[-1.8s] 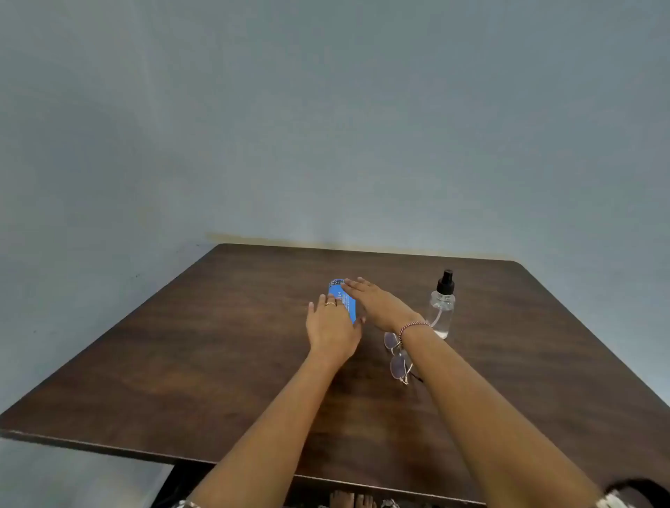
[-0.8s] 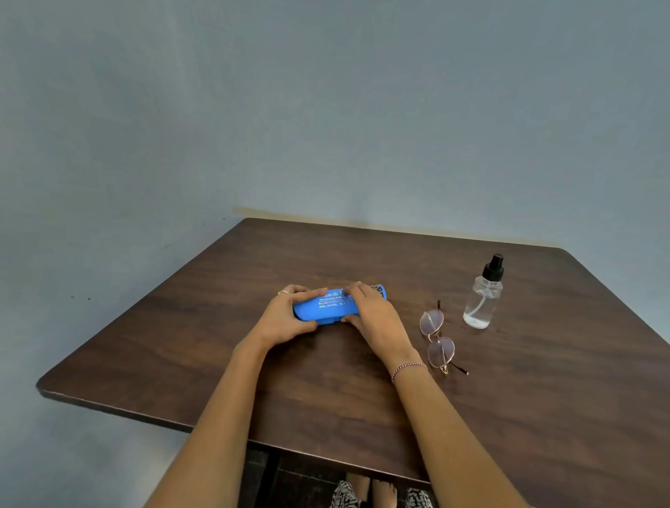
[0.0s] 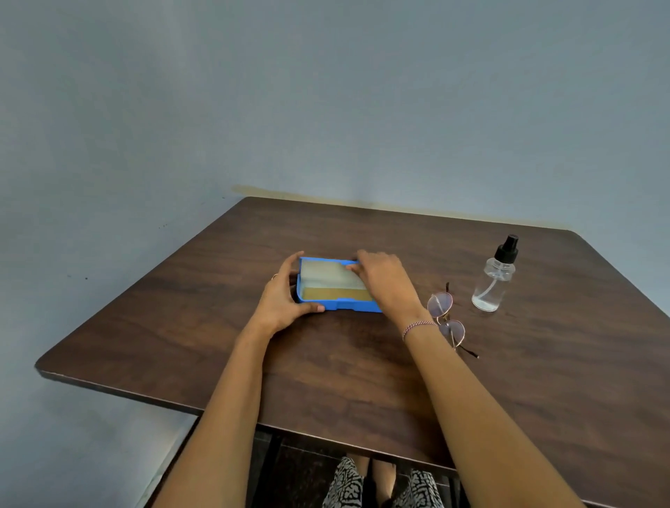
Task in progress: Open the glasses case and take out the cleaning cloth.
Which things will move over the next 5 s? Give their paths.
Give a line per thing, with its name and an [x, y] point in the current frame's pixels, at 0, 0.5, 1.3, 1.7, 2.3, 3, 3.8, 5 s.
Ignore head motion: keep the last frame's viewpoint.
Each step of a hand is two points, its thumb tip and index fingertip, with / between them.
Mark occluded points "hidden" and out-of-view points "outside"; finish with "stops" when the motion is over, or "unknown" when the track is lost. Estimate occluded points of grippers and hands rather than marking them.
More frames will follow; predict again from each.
yellow cleaning cloth: [338, 294] [338, 294] [338, 294] [338, 294] [347, 279] [360, 295] [355, 317] [348, 341]
left hand: [325, 310]/[305, 253] [325, 306]/[302, 255] [304, 274]/[301, 274] [303, 286]/[301, 277] [307, 267]/[304, 269] [320, 287]/[312, 281] [350, 301]/[337, 287] [339, 310]/[324, 312]
right hand: [348, 261]/[356, 255] [348, 246]/[364, 249] [379, 270]/[391, 268] [395, 286]/[392, 278] [389, 265]/[391, 272] [400, 277]/[405, 273] [382, 289]/[377, 281] [369, 324]/[369, 323]

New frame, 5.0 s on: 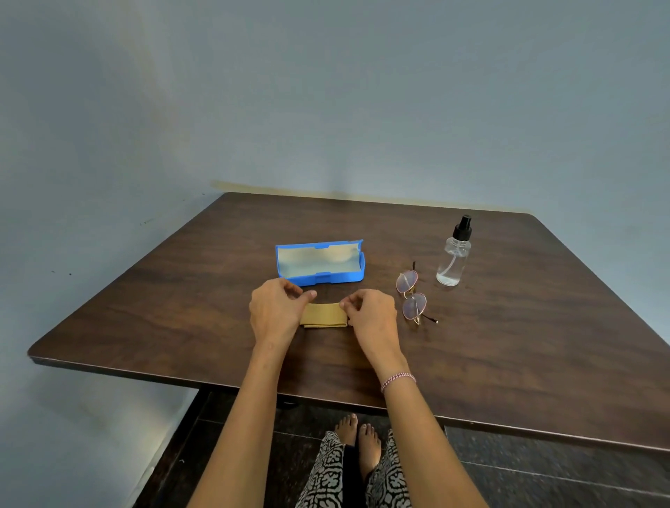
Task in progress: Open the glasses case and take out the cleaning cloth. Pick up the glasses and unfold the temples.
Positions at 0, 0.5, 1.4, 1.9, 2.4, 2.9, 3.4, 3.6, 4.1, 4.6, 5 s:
wire-frame glasses: [411, 294] [411, 294] [416, 289] [430, 277] [421, 273] [412, 264] [442, 273] [456, 281] [455, 294] stops
left hand: [314, 289]/[301, 292] [396, 285]/[395, 294] [409, 288]/[405, 290] [423, 278]/[420, 275] [415, 276]/[413, 273] [408, 268]/[406, 265] [400, 266]/[404, 261] [399, 264]/[401, 255] [420, 286]/[425, 276] stops
right hand: [343, 300]/[343, 300] [447, 277]/[445, 286] [423, 292]/[422, 288] [435, 279]/[437, 273] [440, 276]/[433, 272] [440, 282]/[432, 285] [471, 283]/[464, 285] [489, 285]/[483, 287] [485, 291]/[485, 295] [490, 293]/[488, 295] [511, 288]/[490, 290]

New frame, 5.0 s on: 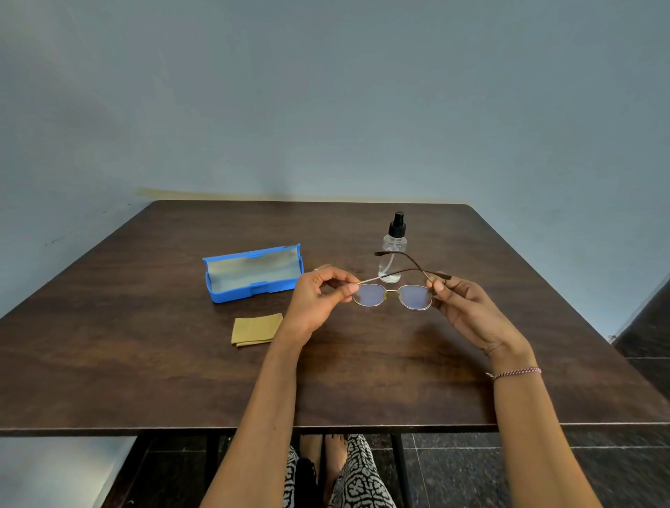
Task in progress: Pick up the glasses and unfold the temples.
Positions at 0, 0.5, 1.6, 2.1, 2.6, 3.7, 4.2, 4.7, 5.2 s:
wire-frame glasses: [393, 292] [389, 294] [366, 295] [370, 295] [364, 293] [359, 317] [349, 324] [360, 309] [360, 309]
left hand: [356, 287]/[360, 281] [362, 287]/[363, 281] [357, 280]/[352, 288] [360, 283]/[354, 292] [354, 278]/[349, 289] [328, 301]/[323, 300] [323, 306]/[314, 312] [318, 268]/[306, 281] [393, 251]/[395, 250]
right hand: [439, 285]/[423, 287] [448, 280]/[436, 281] [437, 278]/[431, 285] [437, 274]/[428, 274] [433, 275]/[424, 269] [402, 296]/[404, 285] [387, 310]/[388, 306] [414, 281]/[414, 277] [397, 259]/[408, 228]

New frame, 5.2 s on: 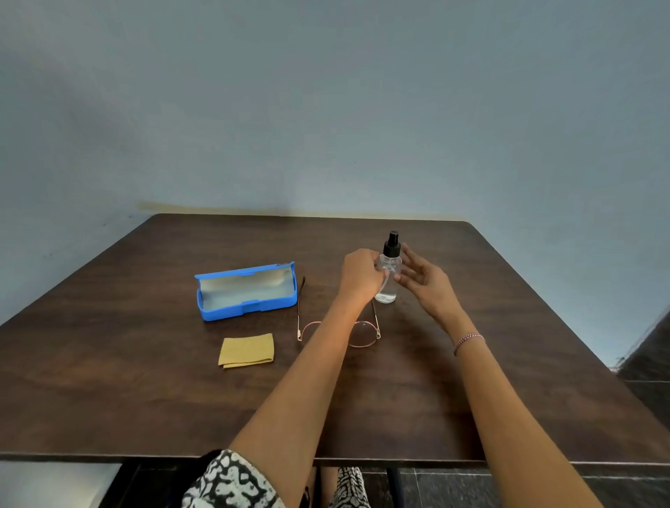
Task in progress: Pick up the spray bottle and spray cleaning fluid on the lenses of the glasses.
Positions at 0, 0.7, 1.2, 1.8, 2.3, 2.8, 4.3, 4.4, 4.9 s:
wire-frame glasses: [352, 333] [352, 333] [352, 333] [352, 333] [337, 344] [354, 347] [353, 247] [356, 247] [362, 245]
clear spray bottle with black nozzle: [388, 269] [429, 269] [412, 297] [414, 300] [445, 307] [438, 307] [388, 288] [390, 286] [394, 286]
left hand: [388, 272]/[389, 270] [414, 272]/[417, 254] [413, 315]/[404, 276] [417, 324]/[408, 287] [313, 319]/[290, 322] [325, 306]/[321, 310] [351, 253]/[348, 249] [352, 254]/[351, 249] [359, 256]/[355, 251]
right hand: [392, 280]/[404, 248] [423, 281]/[435, 255] [424, 307]/[425, 278] [403, 287]/[438, 243] [435, 286]/[473, 251] [423, 285]/[457, 249] [371, 284]/[376, 254] [374, 285]/[379, 251] [380, 283]/[385, 247]

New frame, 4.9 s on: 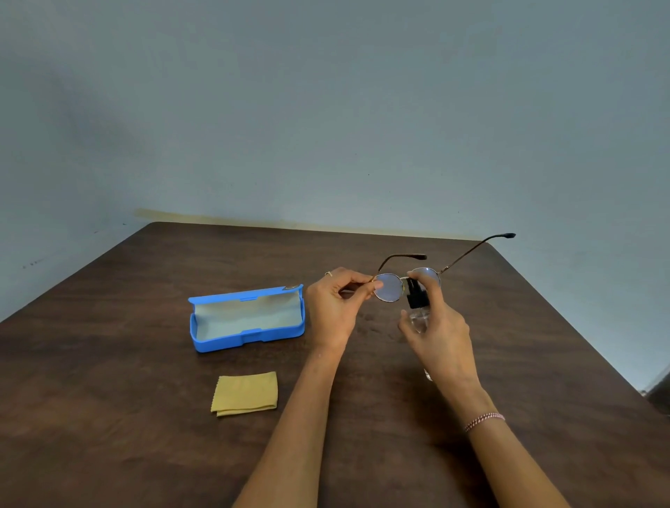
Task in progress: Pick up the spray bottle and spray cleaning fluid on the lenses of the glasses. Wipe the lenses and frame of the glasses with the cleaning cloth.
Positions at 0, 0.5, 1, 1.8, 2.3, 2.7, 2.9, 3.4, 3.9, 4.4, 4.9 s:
yellow cleaning cloth: [245, 394] [245, 394] [245, 394] [245, 394] [245, 394] [245, 394] [245, 394] [245, 394] [233, 393] [369, 272] [358, 287]
wire-frame glasses: [404, 282] [410, 289] [408, 287] [397, 289] [393, 284] [377, 279] [340, 275] [254, 280] [265, 290] [354, 299] [372, 291]
clear spray bottle with black nozzle: [421, 319] [437, 317] [451, 317] [466, 313] [459, 311] stops
left hand: [379, 282]/[375, 276] [386, 289]/[380, 283] [382, 286]/[376, 281] [371, 286]/[366, 280] [363, 288]/[358, 279] [345, 280]/[339, 274] [304, 277]/[299, 271] [219, 284]/[212, 280] [230, 293]/[225, 287] [324, 296]/[321, 292] [348, 288]/[348, 280]
right hand: [402, 314]/[411, 273] [419, 307]/[431, 271] [434, 309]/[445, 275] [440, 293]/[475, 261] [434, 302]/[470, 274] [486, 281]/[513, 268] [394, 299]/[387, 290] [235, 371]/[264, 362] [247, 376]/[251, 366] [376, 278]/[374, 260] [365, 296]/[354, 279]

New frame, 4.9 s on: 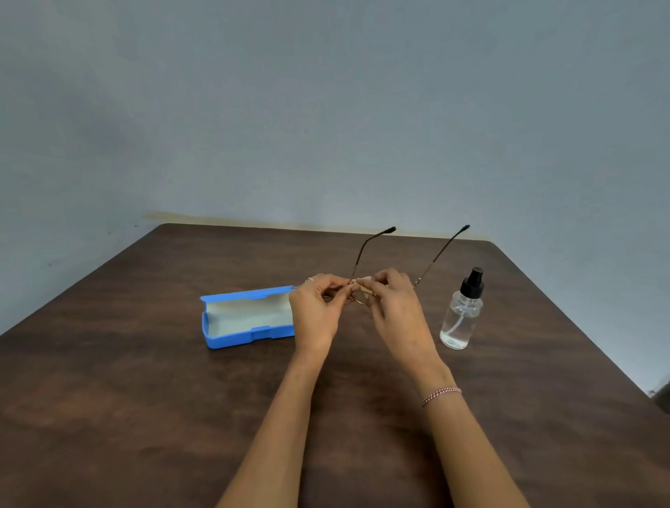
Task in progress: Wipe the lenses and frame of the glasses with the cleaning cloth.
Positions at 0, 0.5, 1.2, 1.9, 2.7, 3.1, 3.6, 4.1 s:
yellow cleaning cloth: [363, 286] [363, 286] [367, 277] [365, 270] [368, 264] [358, 268] [354, 272] [392, 276]
wire-frame glasses: [377, 290] [378, 281] [378, 274] [375, 274] [372, 281] [370, 280] [367, 267] [364, 270]
left hand: [354, 288]/[353, 279] [354, 278]/[348, 269] [362, 276]/[370, 258] [367, 288]/[375, 260] [371, 296]/[379, 274] [368, 291]/[376, 271] [362, 290]/[369, 257] [358, 282]/[363, 253]
right hand: [370, 295]/[360, 278] [371, 296]/[364, 277] [366, 289]/[365, 271] [385, 290]/[371, 261] [386, 286]/[369, 257] [378, 287]/[357, 258] [368, 284]/[366, 269] [400, 270]/[393, 267]

